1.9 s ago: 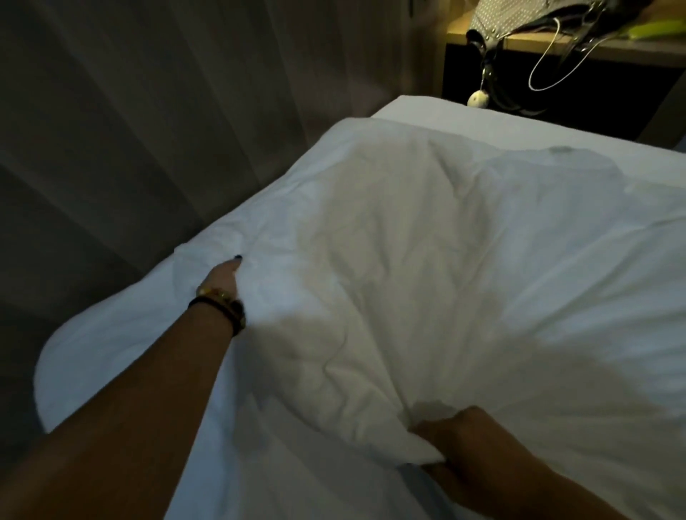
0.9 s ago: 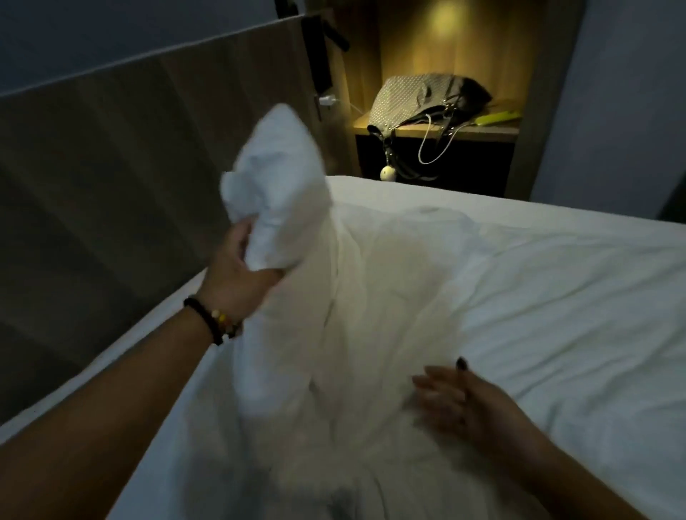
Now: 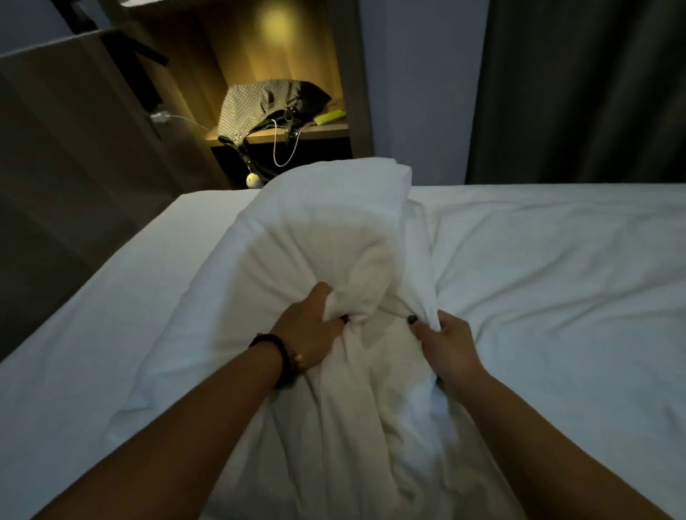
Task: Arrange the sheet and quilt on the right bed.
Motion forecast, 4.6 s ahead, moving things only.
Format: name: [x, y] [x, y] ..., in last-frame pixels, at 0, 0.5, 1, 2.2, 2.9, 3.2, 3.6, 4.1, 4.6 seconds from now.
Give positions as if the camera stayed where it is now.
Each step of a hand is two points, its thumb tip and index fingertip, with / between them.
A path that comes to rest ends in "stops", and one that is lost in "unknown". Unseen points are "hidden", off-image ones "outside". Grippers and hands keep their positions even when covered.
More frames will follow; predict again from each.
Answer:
white quilt: [386, 332] [434, 335] [425, 347] [434, 344] [466, 330] [525, 336] [642, 373] [629, 370] [629, 370]
left hand: [349, 308]/[337, 304] [549, 384]/[533, 347] [341, 321]/[317, 276] [380, 261]/[367, 225] [455, 243]/[426, 211] [589, 248]/[549, 214] outside/[680, 253] outside/[657, 271] outside/[657, 271]
right hand: [412, 321]/[411, 332] [546, 248]/[497, 264] [451, 243]/[513, 225] [463, 247]/[475, 196] [497, 222]/[520, 206] [636, 255]/[633, 232] outside outside outside

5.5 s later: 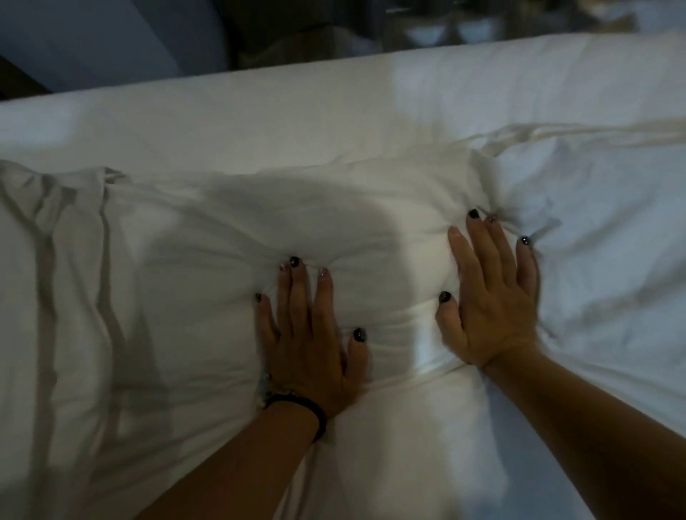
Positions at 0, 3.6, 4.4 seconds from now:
white quilt: [343, 343] [255, 486] [216, 475]
left hand: [354, 328]/[320, 270] outside outside
right hand: [444, 289]/[458, 227] outside outside

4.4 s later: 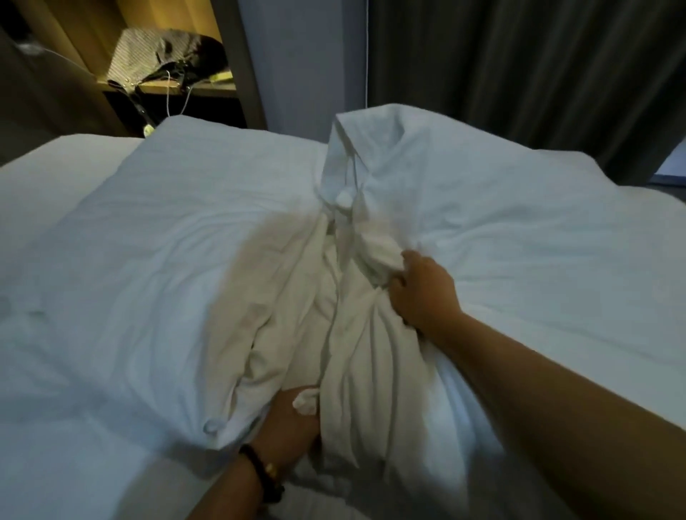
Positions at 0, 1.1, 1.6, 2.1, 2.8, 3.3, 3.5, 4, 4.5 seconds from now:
white quilt: [354, 289] [301, 283] [334, 264] [319, 238] [292, 268] [303, 276] [341, 283] [404, 319] [401, 314]
left hand: [340, 397]/[349, 396] [266, 258]/[264, 242] [347, 245]/[342, 248] [343, 220]/[325, 246] [301, 295]/[289, 302] [252, 318]/[251, 320] [280, 303]/[259, 281] [368, 307]/[359, 335] [503, 257]/[511, 208]
right hand: [397, 277]/[403, 261] [329, 235]/[327, 215] [364, 185]/[397, 152] [369, 135]/[383, 113] [353, 195]/[355, 160] [316, 246]/[333, 255] [423, 253]/[437, 233] [553, 297]/[575, 266] [562, 322]/[582, 286]

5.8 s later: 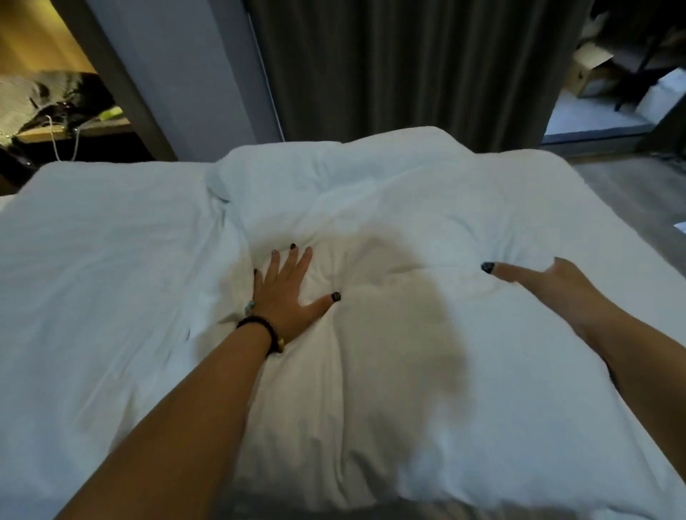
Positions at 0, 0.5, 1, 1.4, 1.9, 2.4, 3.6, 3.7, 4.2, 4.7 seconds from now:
white quilt: [322, 322] [165, 302] [18, 284] [15, 277] [17, 302] [62, 257] [93, 220] [93, 223] [96, 218] [91, 222]

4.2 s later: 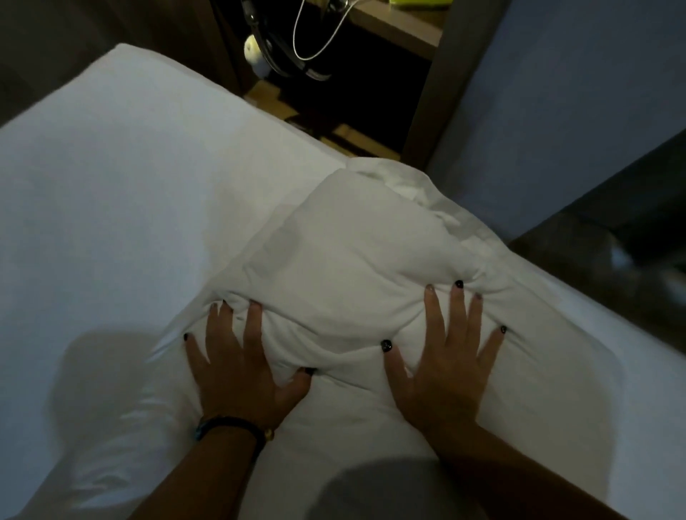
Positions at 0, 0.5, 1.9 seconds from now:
white quilt: [364, 354] [351, 346] [334, 488]
left hand: [307, 362]/[252, 299] [308, 353]/[257, 290] [309, 218]/[280, 229]
right hand: [388, 338]/[433, 289] [388, 326]/[433, 283] [416, 459]/[465, 400]

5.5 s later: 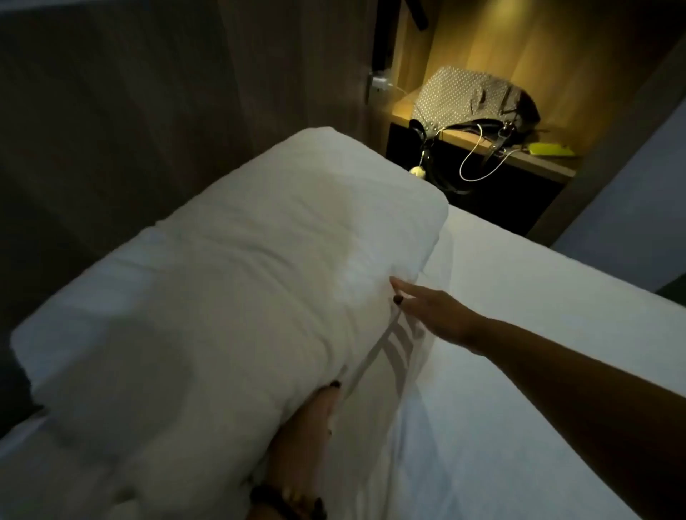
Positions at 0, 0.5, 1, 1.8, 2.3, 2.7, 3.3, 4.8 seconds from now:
white quilt: [236, 300] [274, 291] [315, 312] [298, 309] [308, 297] [347, 291] [314, 296] [312, 278]
left hand: [338, 375]/[332, 374] [193, 431]/[198, 400] [274, 497]/[271, 488] [250, 463]/[256, 464] [325, 444]/[320, 438] [332, 244]/[298, 200] [348, 276]/[309, 227] [337, 273]/[311, 237]
right hand: [394, 298]/[392, 278] [353, 281]/[365, 295] [423, 352]/[431, 371] [366, 374]/[377, 382] [414, 277]/[433, 277] [462, 265]/[471, 276] [358, 273]/[370, 240] [349, 274]/[359, 251]

